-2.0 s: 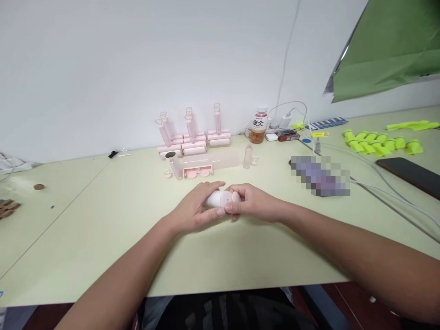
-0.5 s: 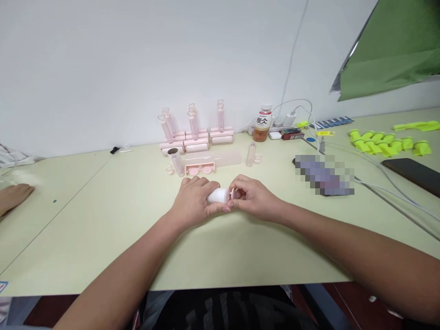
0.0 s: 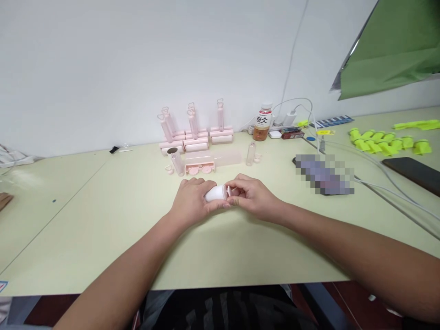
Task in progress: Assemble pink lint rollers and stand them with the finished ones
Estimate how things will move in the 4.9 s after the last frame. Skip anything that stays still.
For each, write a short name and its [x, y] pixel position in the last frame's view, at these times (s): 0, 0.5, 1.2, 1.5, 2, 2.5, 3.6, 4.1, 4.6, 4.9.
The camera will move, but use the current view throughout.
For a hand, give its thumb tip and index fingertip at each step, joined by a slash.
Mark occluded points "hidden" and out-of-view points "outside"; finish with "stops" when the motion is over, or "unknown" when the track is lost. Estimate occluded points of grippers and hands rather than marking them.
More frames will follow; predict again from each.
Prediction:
white adhesive roll: [216, 193] [215, 193] [204, 182] [196, 187] [195, 189] [201, 193] [197, 187] stops
pink roller frame: [228, 192] [226, 192] [213, 195] [205, 186] [205, 188] [211, 194] [208, 187] [203, 183] [204, 184] [206, 186]
clear pink handle tube: [251, 154] [251, 154] [251, 152] [245, 152] [228, 190] [231, 195] [230, 184] [226, 177] [226, 179] [228, 185]
pink heart loop cap: [258, 159] [258, 159] [258, 159] [258, 159] [258, 159] [258, 159] [256, 160] [248, 168] [247, 175] [254, 183]
left hand: [231, 205]/[216, 192] [231, 203]/[214, 196] [218, 181]/[210, 185] [204, 168]/[206, 176] [205, 172]/[204, 179] [214, 181]/[212, 180] [212, 175]/[205, 175] [206, 172]/[201, 173] [207, 172]/[202, 171] [211, 175]/[205, 174]
right hand: [227, 199]/[224, 194] [228, 198]/[220, 192] [244, 172]/[242, 156] [247, 171]/[241, 169] [245, 197]/[222, 191] [241, 204]/[227, 203] [254, 165]/[252, 158] [247, 164]/[254, 167] [243, 172]/[253, 175] [248, 175]/[237, 177]

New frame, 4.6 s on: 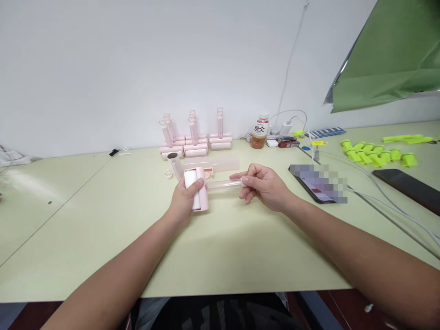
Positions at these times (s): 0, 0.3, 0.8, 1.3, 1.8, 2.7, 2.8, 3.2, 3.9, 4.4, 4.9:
white adhesive roll: [193, 191] [194, 192] [195, 194] [196, 194] [225, 142] [228, 148] [214, 164] [205, 179] [201, 185] [204, 172] [218, 153]
pink roller frame: [202, 190] [205, 192] [205, 194] [207, 197] [236, 145] [239, 149] [226, 163] [215, 179] [211, 184] [210, 164] [218, 147]
clear pink handle tube: [224, 185] [226, 191] [227, 193] [229, 194] [260, 153] [266, 155] [251, 166] [233, 181] [230, 186] [228, 157] [218, 131]
pink heart loop cap: [245, 182] [251, 190] [250, 192] [250, 192] [285, 161] [292, 164] [279, 173] [260, 186] [255, 190] [257, 146] [218, 118]
translucent roller cover: [226, 164] [226, 164] [226, 164] [226, 164] [206, 164] [196, 171] [188, 171] [194, 178] [198, 185] [204, 176] hidden
left hand: [206, 178]/[201, 177] [209, 180]/[204, 179] [209, 181]/[203, 178] [211, 185]/[203, 183] [207, 163]/[208, 161] [197, 172]/[191, 158] [189, 170]/[183, 158] [197, 176]/[194, 162] [203, 180]/[201, 168] [195, 168]/[208, 174] [221, 196]/[221, 197]
right hand: [240, 178]/[251, 181] [246, 182]/[235, 184] [248, 187]/[243, 189] [249, 189]/[254, 191] [279, 160]/[283, 159] [288, 165]/[290, 165] [282, 173]/[283, 173] [267, 185]/[267, 187] [258, 185]/[259, 187] [240, 156]/[245, 148] [217, 132]/[220, 129]

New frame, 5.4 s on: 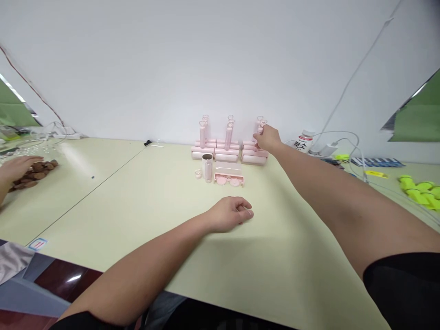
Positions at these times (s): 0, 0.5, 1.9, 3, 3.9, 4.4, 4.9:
white adhesive roll: [208, 166] [208, 166] [208, 165] [269, 206] [266, 226] [269, 222] [273, 222]
round pink end plug: [234, 182] [234, 182] [234, 182] [232, 194] [241, 199] [251, 198] [259, 198]
round pink end plug: [221, 181] [221, 181] [221, 180] [234, 182] stops
left hand: [254, 213]/[251, 214] [254, 213]/[252, 213] [227, 193]/[223, 185] [229, 199]/[231, 190] [246, 187]/[238, 195] [251, 194]/[241, 196] [254, 200]/[254, 199]
right hand: [255, 137]/[257, 134] [252, 142]/[266, 134] [211, 160]/[208, 161] [265, 201]/[265, 203] [249, 228]/[243, 212] [250, 222]/[244, 209] [252, 218]/[245, 202]

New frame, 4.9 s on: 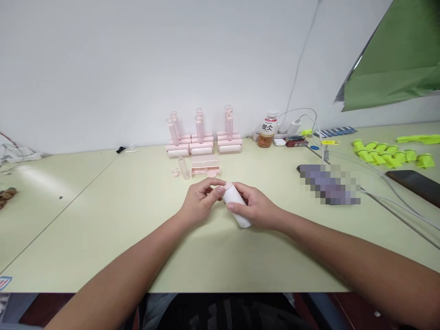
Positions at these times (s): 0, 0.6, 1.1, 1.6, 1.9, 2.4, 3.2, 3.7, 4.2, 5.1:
white adhesive roll: [237, 206] [243, 193] [247, 196] [237, 192] [238, 181] [235, 181] [234, 182] [244, 180] stops
pink roller frame: [206, 171] [206, 171] [206, 171] [206, 171] [206, 171] [206, 171] [206, 171] [206, 171] [206, 170] [218, 186]
round pink end plug: [228, 186] [237, 173] hidden hidden hidden hidden hidden hidden hidden hidden
round pink end plug: [212, 173] [212, 173] [213, 188] [206, 183] [209, 183] [215, 182] [216, 184] [236, 193] stops
left hand: [225, 189]/[227, 188] [214, 186]/[216, 176] [216, 192]/[211, 190] [210, 183]/[211, 184] [214, 179]/[204, 187] [219, 186]/[210, 186] [221, 190]/[216, 189] [233, 202]/[237, 197] [199, 181]/[197, 172] [222, 188]/[211, 179]
right hand: [226, 206]/[221, 192] [234, 186]/[236, 171] [237, 181]/[242, 178] [242, 173]/[251, 177] [246, 168]/[251, 175] [245, 169]/[246, 176] [243, 170]/[249, 178] [240, 177]/[248, 168] [240, 179]/[248, 165] [238, 180]/[246, 167]

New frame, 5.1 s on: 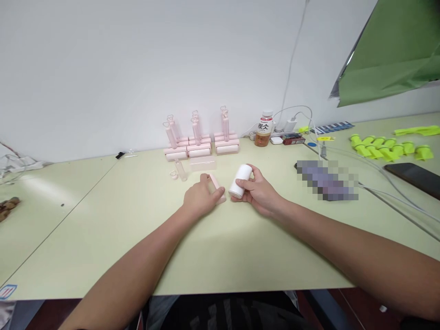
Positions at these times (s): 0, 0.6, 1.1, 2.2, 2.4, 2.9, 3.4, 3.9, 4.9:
white adhesive roll: [241, 182] [239, 183] [234, 187] [231, 199] [230, 204] [229, 215] [230, 218] [231, 202] [232, 199]
pink roller frame: [217, 186] [209, 188] [214, 184] [219, 206] [222, 213] [221, 225] [222, 230] [223, 212] [227, 208]
round pink end plug: [234, 195] [233, 198] [228, 203] hidden hidden hidden hidden hidden hidden
left hand: [221, 188]/[210, 179] [204, 208]/[204, 183] [217, 183]/[217, 183] [220, 182]/[224, 178] [219, 192]/[225, 192] [207, 206]/[214, 206] [207, 210]/[212, 207] [225, 206]/[226, 190] [218, 187]/[211, 182]
right hand: [236, 180]/[244, 166] [233, 182]/[241, 167] [230, 184]/[236, 173] [223, 205]/[227, 175] [226, 211]/[220, 183] [230, 225]/[213, 203] [233, 230]/[212, 207] [234, 218]/[215, 185] [227, 208]/[221, 175]

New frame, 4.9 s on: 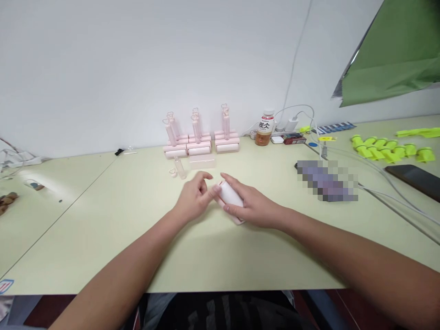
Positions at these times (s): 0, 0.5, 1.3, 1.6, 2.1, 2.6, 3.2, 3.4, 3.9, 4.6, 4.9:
white adhesive roll: [231, 198] [238, 178] [240, 172] stops
pink roller frame: [226, 207] [234, 186] [233, 178] [233, 178] [233, 178] [233, 178] [233, 178] [233, 178] [236, 182] [233, 176] [232, 177]
clear pink handle tube: [180, 168] [179, 168] [232, 194] [237, 192] [239, 204] [247, 208] [239, 194] [233, 197] [219, 188] stops
pink heart loop cap: [173, 172] hidden hidden [203, 197] [213, 191] [217, 197] hidden hidden hidden hidden hidden
left hand: [218, 185]/[211, 180] [185, 171]/[180, 168] [236, 211]/[232, 208] [212, 182]/[209, 190] [212, 172]/[215, 184] [218, 179]/[217, 200] [229, 200]/[228, 200] [226, 205]/[228, 190] [219, 198]/[216, 189] [218, 191]/[216, 186] [219, 191]/[216, 185]
right hand: [226, 207]/[220, 174] [240, 183]/[238, 172] [225, 200]/[227, 198] [233, 193]/[236, 189] [233, 210]/[232, 205] [234, 214]/[221, 203] [226, 200]/[219, 190] [222, 217]/[217, 185] [240, 185]/[241, 162] [240, 177]/[236, 165] [239, 179]/[235, 166]

